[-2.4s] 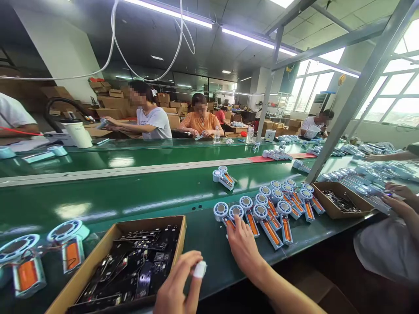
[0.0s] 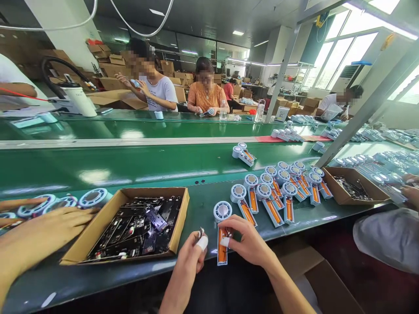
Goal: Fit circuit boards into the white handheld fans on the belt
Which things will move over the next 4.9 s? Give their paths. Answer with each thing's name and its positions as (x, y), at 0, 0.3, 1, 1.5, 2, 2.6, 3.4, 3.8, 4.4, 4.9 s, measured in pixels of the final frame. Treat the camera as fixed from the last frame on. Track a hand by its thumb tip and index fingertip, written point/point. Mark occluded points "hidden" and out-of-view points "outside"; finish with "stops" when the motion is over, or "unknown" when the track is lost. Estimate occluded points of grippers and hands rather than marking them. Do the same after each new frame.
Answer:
black circuit board: (200, 234) (205, 234) (198, 242) (207, 239) (209, 241) (206, 237) (202, 248) (207, 239) (206, 238) (202, 244)
left hand: (201, 236)/(207, 241) (211, 237)/(215, 235) (215, 235)/(217, 238) (212, 242)/(212, 250) (210, 244)/(216, 253) (205, 243)/(213, 241) (202, 250)/(204, 240) (205, 242)/(210, 239) (208, 237)/(210, 250) (204, 244)/(202, 234)
right hand: (222, 240)/(216, 233) (226, 224)/(221, 231) (222, 238)/(210, 237) (220, 236)/(212, 239) (220, 235)/(211, 239) (221, 239)/(217, 230) (216, 226)/(215, 221) (213, 238)/(203, 236) (217, 241)/(205, 242) (218, 234)/(210, 239)

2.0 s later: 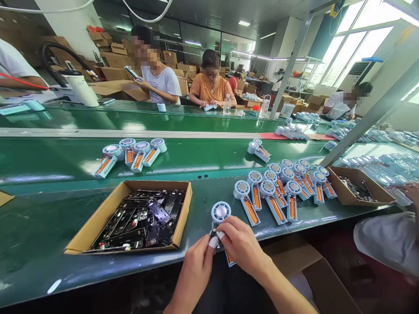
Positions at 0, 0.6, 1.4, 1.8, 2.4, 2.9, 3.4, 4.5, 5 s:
black circuit board: (213, 235) (209, 231) (205, 243) (211, 234) (209, 233) (206, 239) (204, 242) (203, 237) (206, 237)
left hand: (214, 239)/(219, 248) (208, 237)/(216, 236) (206, 244)/(208, 235) (209, 237)/(213, 234) (211, 232)/(213, 245) (208, 239)/(205, 228) (207, 242)/(210, 229) unknown
right hand: (223, 230)/(215, 234) (225, 235)/(221, 226) (220, 221)/(219, 216) (217, 233)/(207, 231) (220, 237)/(209, 237) (221, 229)/(214, 234) (215, 229)/(217, 238) (204, 238)/(205, 229) (220, 236)/(211, 230)

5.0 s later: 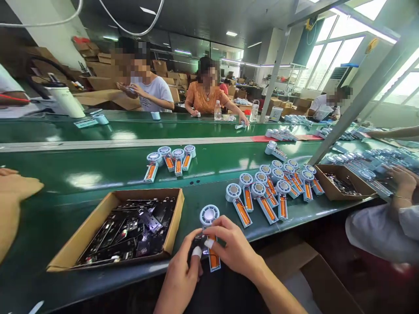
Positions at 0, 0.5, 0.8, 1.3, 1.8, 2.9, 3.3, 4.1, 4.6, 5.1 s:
white handheld fan with orange battery: (211, 234) (211, 234) (211, 234) (211, 234) (211, 234) (204, 243) (203, 240) (204, 231) (203, 234) (207, 243)
black circuit board: (199, 242) (194, 243) (191, 248) (196, 240) (199, 240) (227, 256) (222, 258) (230, 234) (218, 254) (210, 244)
left hand: (199, 249)/(203, 231) (194, 246)/(201, 229) (196, 246)/(199, 237) (192, 251)/(199, 236) (197, 245)/(205, 238) (208, 239)/(212, 231) (209, 244)/(207, 230) (209, 243)/(201, 227) (205, 238)/(204, 231) (198, 241)/(207, 231)
right hand: (213, 239)/(203, 234) (209, 231)/(202, 233) (211, 236)/(202, 239) (208, 235)/(199, 240) (207, 235)/(196, 240) (212, 250)/(211, 250) (215, 236)/(216, 236) (227, 239)/(223, 228) (225, 254)/(231, 259) (208, 242)/(221, 263)

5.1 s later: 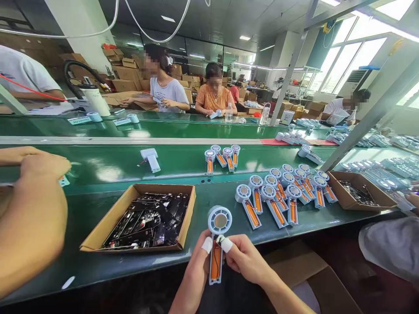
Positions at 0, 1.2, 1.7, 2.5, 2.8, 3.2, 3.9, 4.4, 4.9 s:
white handheld fan with orange battery: (217, 241) (215, 224) (217, 219) (213, 201) stops
black circuit board: (221, 242) (220, 237) (219, 229) (207, 209) stops
white handheld fan with orange battery: (248, 204) (248, 204) (248, 204) (248, 204) (245, 203) (241, 214) (240, 213) (242, 212) (241, 210)
black circuit board: hidden hidden hidden (163, 193) (232, 226) (223, 227) (235, 214) (237, 215) (242, 210)
left hand: (209, 237)/(217, 229) (212, 235)/(209, 223) unknown
right hand: (219, 239)/(230, 261) (228, 250)/(222, 226) (224, 244)/(217, 217) (254, 210)/(251, 207) (247, 206)/(242, 209) (244, 227)/(238, 218) (248, 219)/(242, 220) (254, 204)/(251, 206) (255, 207)/(252, 209)

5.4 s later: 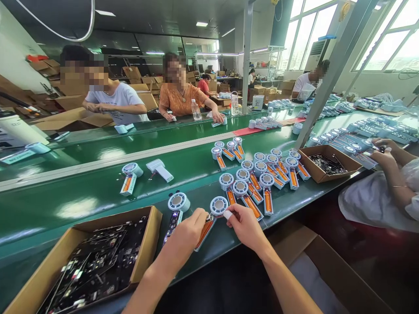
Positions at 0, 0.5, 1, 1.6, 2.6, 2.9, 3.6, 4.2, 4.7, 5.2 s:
white handheld fan with orange battery: (212, 219) (208, 241) stops
black circuit board: (208, 218) (180, 244) (186, 247) (192, 251) (195, 253) (198, 253) (193, 256) (192, 255) (192, 252) (188, 262)
left hand: (201, 222)/(208, 227) (201, 235)/(194, 240) unknown
right hand: (226, 212)/(223, 217) (206, 241)/(194, 241) (204, 242)/(195, 247) (202, 247)/(200, 261) (206, 246)/(196, 248) (208, 247)/(197, 254) (203, 231)/(193, 235) (202, 250)/(185, 248) (200, 247)/(191, 253) (203, 244)/(195, 253)

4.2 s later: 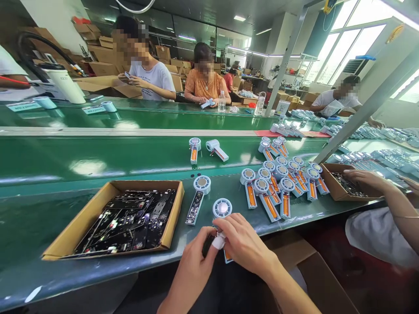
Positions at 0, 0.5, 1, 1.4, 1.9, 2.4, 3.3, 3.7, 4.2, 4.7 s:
black circuit board: (215, 235) (213, 233) (209, 241) (209, 236) (203, 238) (206, 238) (204, 241) (210, 232) (229, 248) (247, 261)
left hand: (217, 236)/(219, 239) (213, 232)/(216, 235) (213, 241)/(214, 230) (209, 242)/(216, 232) (207, 238)/(212, 224) (200, 246)/(218, 235) (208, 239)/(213, 232) (205, 241)/(218, 231) (207, 234)/(219, 229) (233, 240)/(233, 231)
right hand: (224, 234)/(211, 228) (223, 231)/(214, 234) (226, 229)/(217, 235) (223, 229)/(215, 232) (225, 234)/(218, 223) (222, 221)/(220, 216) (223, 229)/(211, 229) (221, 228)/(208, 226) (221, 224)/(218, 226) (234, 242)/(234, 235)

